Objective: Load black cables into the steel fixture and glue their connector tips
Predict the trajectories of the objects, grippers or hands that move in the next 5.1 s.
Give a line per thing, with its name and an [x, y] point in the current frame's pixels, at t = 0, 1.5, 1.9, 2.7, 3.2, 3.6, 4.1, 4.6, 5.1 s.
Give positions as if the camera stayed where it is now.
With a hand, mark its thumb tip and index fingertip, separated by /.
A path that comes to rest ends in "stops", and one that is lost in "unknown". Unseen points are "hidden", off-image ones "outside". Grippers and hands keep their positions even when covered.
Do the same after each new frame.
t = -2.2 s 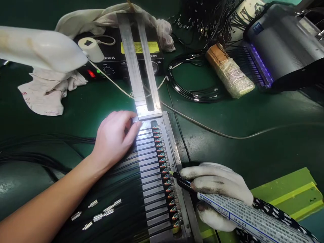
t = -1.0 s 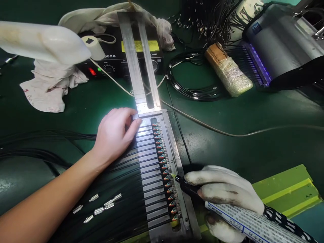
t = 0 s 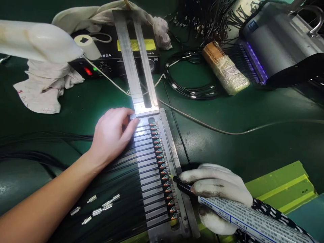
glue dispenser pen with printed wrap: [239, 215] [242, 227] [244, 229] [242, 226] outside [249, 242] outside [249, 242] outside
right hand: [201, 212]/[195, 197] [199, 219]/[194, 201] [205, 234]/[196, 206] [200, 217]/[194, 201] [214, 237]/[202, 217] [202, 231]/[197, 214] [211, 241]/[200, 220] outside/[197, 214] outside/[204, 227]

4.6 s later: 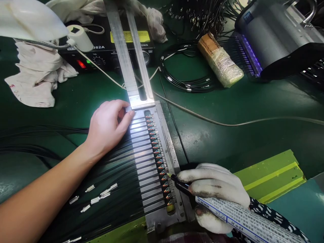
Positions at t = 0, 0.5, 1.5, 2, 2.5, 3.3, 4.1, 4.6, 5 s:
glue dispenser pen with printed wrap: [236, 216] [245, 230] [245, 235] [241, 230] outside outside outside outside outside
right hand: [197, 221]/[190, 196] [208, 224]/[196, 207] [206, 227]/[194, 210] [203, 224]/[193, 207] [213, 239]/[200, 218] [206, 239]/[196, 220] [207, 237]/[197, 221] [203, 233]/[196, 218] [203, 234]/[195, 217]

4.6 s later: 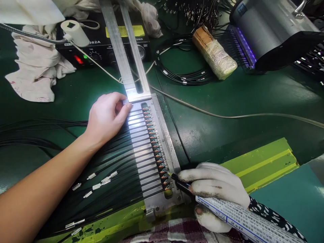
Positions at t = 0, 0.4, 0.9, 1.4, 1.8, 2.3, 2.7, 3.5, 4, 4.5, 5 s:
glue dispenser pen with printed wrap: [236, 215] [236, 215] [247, 237] [243, 234] [245, 237] [245, 236] [242, 232] outside outside outside outside
right hand: [196, 208]/[190, 196] [195, 207]/[189, 195] [206, 226]/[196, 209] [197, 220]/[191, 206] [202, 228]/[193, 210] [198, 226]/[193, 209] [196, 219]/[190, 204] [213, 239]/[201, 219] [202, 228]/[196, 213] [206, 231]/[198, 218] [206, 231]/[198, 217]

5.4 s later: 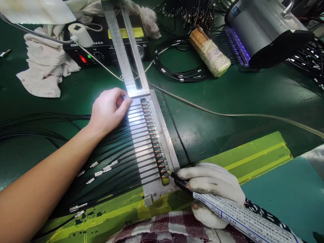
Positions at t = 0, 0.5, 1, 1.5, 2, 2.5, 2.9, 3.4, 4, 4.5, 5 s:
glue dispenser pen with printed wrap: [233, 214] [233, 213] [233, 213] [234, 214] [235, 216] [241, 221] [241, 230] [240, 228] [241, 231] [240, 228] [239, 227]
right hand: [195, 203]/[188, 192] [193, 202]/[188, 191] [193, 204]/[188, 191] [194, 203]/[188, 191] [195, 205]/[189, 193] [199, 208]/[193, 195] [197, 215]/[190, 202] [196, 214]/[190, 201] [197, 216]/[191, 204] [196, 213]/[190, 200] [195, 213]/[190, 199]

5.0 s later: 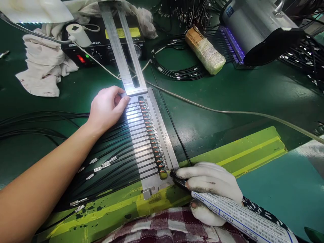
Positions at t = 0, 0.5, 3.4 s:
glue dispenser pen with printed wrap: [232, 213] [234, 216] [211, 8]
plastic-wrapped brown holder: [205, 50] [205, 50] [167, 101]
left hand: [128, 98]/[125, 97] [128, 98]/[126, 97] [102, 120]/[125, 116]
right hand: [191, 203]/[185, 190] [193, 207]/[187, 194] [178, 58]/[160, 77]

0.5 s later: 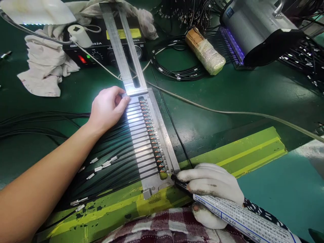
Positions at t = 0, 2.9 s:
glue dispenser pen with printed wrap: [233, 215] [211, 8]
plastic-wrapped brown holder: [205, 51] [167, 101]
left hand: [128, 98]/[126, 97] [103, 119]/[126, 116]
right hand: [193, 206]/[187, 193] [179, 58]/[160, 77]

